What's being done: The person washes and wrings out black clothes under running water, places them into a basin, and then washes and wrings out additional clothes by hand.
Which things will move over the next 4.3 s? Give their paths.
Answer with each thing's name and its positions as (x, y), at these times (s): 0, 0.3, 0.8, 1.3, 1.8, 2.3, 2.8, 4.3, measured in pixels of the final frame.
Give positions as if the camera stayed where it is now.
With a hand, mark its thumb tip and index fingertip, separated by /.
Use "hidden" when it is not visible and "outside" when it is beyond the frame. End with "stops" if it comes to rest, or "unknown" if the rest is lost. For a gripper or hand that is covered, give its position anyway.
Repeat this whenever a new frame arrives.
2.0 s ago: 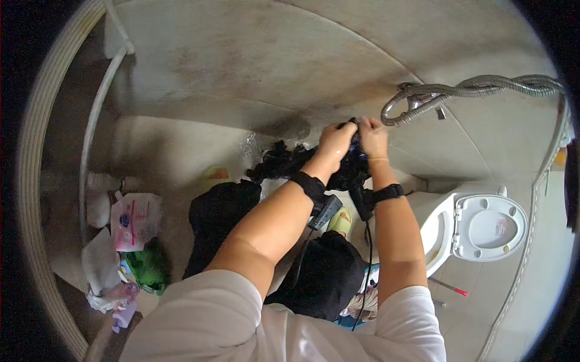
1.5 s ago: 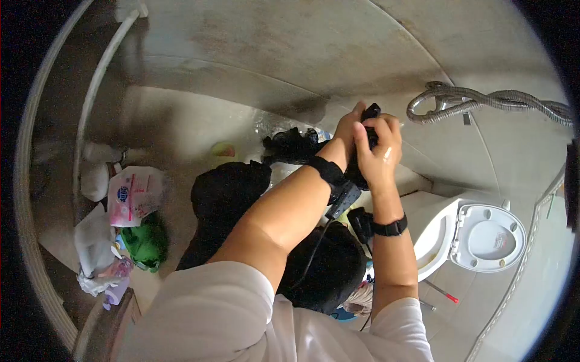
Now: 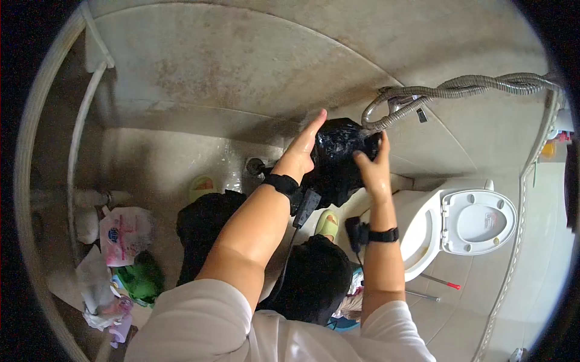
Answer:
wet black garment: (339, 158) (324, 161) (342, 176) (331, 176) (334, 168) (343, 169) (322, 171) (301, 164)
left hand: (328, 116)/(335, 123) (329, 127)/(336, 134) (354, 134)/(350, 139) (330, 128)/(337, 135) (356, 131)/(344, 135) (340, 127)/(335, 138) (332, 126)/(335, 130) (355, 119)/(343, 124)
right hand: (358, 150)/(371, 131) (320, 142)/(328, 136) (364, 139)/(358, 131) (338, 123)/(339, 132) (359, 144)/(351, 132) (374, 138)/(369, 132) (325, 129)/(331, 131) (348, 151)/(342, 146)

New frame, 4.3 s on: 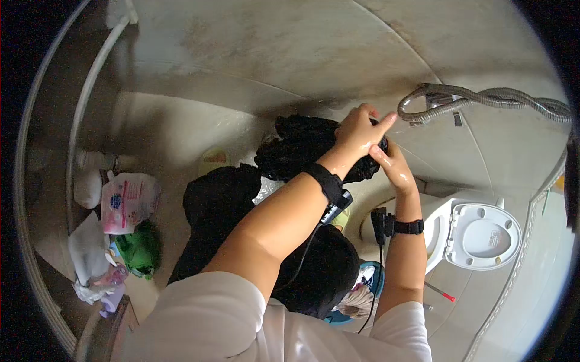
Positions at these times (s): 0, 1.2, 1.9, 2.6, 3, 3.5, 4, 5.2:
wet black garment: (326, 148) (349, 161) (349, 165) (358, 182) (366, 157) (360, 160) (346, 176) (359, 169)
left hand: (389, 111)/(374, 114) (371, 125)/(368, 133) (351, 124)/(326, 132) (367, 187)/(369, 174) (370, 109)/(374, 126) (376, 122)/(376, 118) (367, 120)/(370, 130) (378, 112)/(378, 115)
right hand: (378, 142)/(370, 136) (383, 113)/(378, 121) (378, 158)/(391, 144) (394, 151)/(373, 145) (373, 155)/(366, 143) (389, 149)/(397, 139) (377, 124)/(372, 127) (383, 153)/(388, 146)

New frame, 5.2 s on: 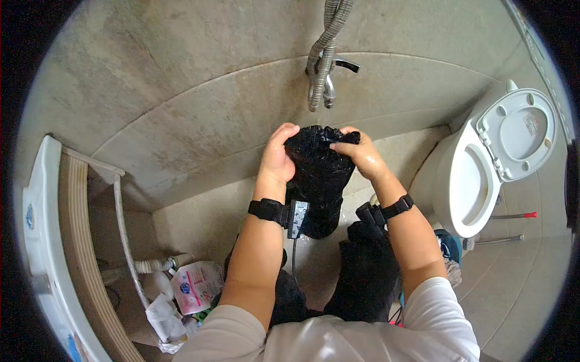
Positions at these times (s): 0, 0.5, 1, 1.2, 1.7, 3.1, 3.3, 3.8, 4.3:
wet black garment: (319, 172) (320, 164) (317, 162) (321, 160) (329, 155) (332, 165) (320, 162) (328, 163) (320, 160)
left hand: (294, 122)/(298, 123) (301, 123)/(301, 125) (287, 114)/(292, 114) (301, 121)/(300, 117) (315, 155)/(302, 115) (318, 124)/(324, 126) (298, 123)/(309, 123) (308, 121)/(319, 124) (319, 138)/(318, 133)
right hand: (334, 145)/(335, 135) (338, 115)/(345, 112) (339, 130)/(341, 121) (346, 114)/(349, 113) (359, 101)/(357, 103) (323, 115)/(319, 115) (308, 134)/(310, 126) (320, 108)/(326, 110) (331, 122)/(334, 117)

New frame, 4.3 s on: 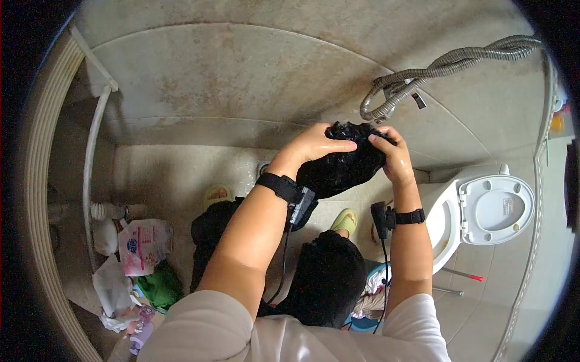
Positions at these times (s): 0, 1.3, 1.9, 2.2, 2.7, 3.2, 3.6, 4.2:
wet black garment: (343, 165) (348, 158) (325, 164) (337, 165) (338, 148) (336, 154) (343, 152) (361, 154)
left hand: (356, 146)/(349, 139) (334, 119)/(338, 130) (325, 118)/(338, 133) (338, 136)/(341, 143) (324, 113)/(332, 127) (352, 156)/(339, 127) (343, 142)/(334, 128) (352, 171)/(339, 122)
right hand: (369, 136)/(373, 132) (376, 122)/(371, 118) (320, 148)/(333, 141) (349, 128)/(348, 133) (371, 163)/(340, 158) (365, 132)/(350, 127) (367, 151)/(366, 148) (377, 146)/(381, 129)

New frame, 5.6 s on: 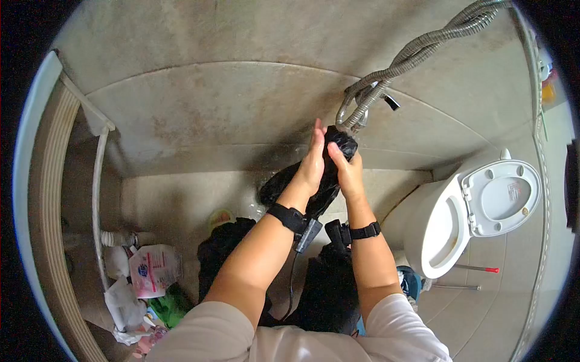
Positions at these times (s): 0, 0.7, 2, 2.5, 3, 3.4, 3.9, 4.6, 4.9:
wet black garment: (324, 174) (325, 170) (324, 174) (328, 166) (333, 177) (325, 179) (327, 191) (301, 179) (302, 179)
left hand: (318, 128)/(328, 124) (317, 135)/(314, 141) (349, 159)/(335, 132) (335, 138)/(327, 126) (340, 136)/(342, 143) (324, 129)/(333, 133) (335, 138)/(339, 145) (333, 132)/(336, 134) (323, 128)/(335, 129)
right hand: (331, 142)/(334, 136) (350, 130)/(348, 120) (355, 133)/(350, 128) (351, 139)/(338, 136) (356, 143)/(344, 145) (346, 138)/(350, 124) (347, 134)/(349, 137) (339, 144)/(341, 133) (337, 141)/(338, 134)

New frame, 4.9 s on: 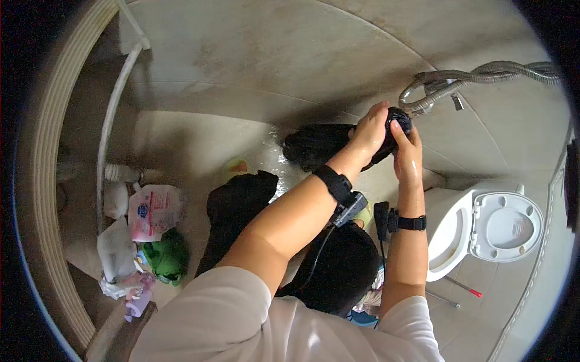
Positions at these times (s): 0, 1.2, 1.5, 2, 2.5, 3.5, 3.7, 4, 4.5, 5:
wet black garment: (346, 147) (348, 143) (356, 141) (343, 142) (343, 142) (363, 155) (366, 159) (372, 162) (382, 155) (378, 147)
left hand: (381, 102)/(390, 108) (383, 109)/(385, 117) (379, 106)/(382, 113) (385, 107)/(384, 115) (386, 108)/(385, 114) (372, 119)/(379, 123) (374, 124)/(378, 130) (385, 125)/(383, 134) (392, 139)/(391, 120) (383, 110)/(383, 111)
right hand: (394, 120)/(394, 113) (409, 123)/(400, 117) (406, 123)/(399, 115) (405, 121)/(396, 114) (407, 122)/(397, 114) (381, 116)/(396, 111) (385, 113)/(393, 113) (404, 120)/(393, 122) (416, 131)/(413, 119) (417, 122)/(408, 115)

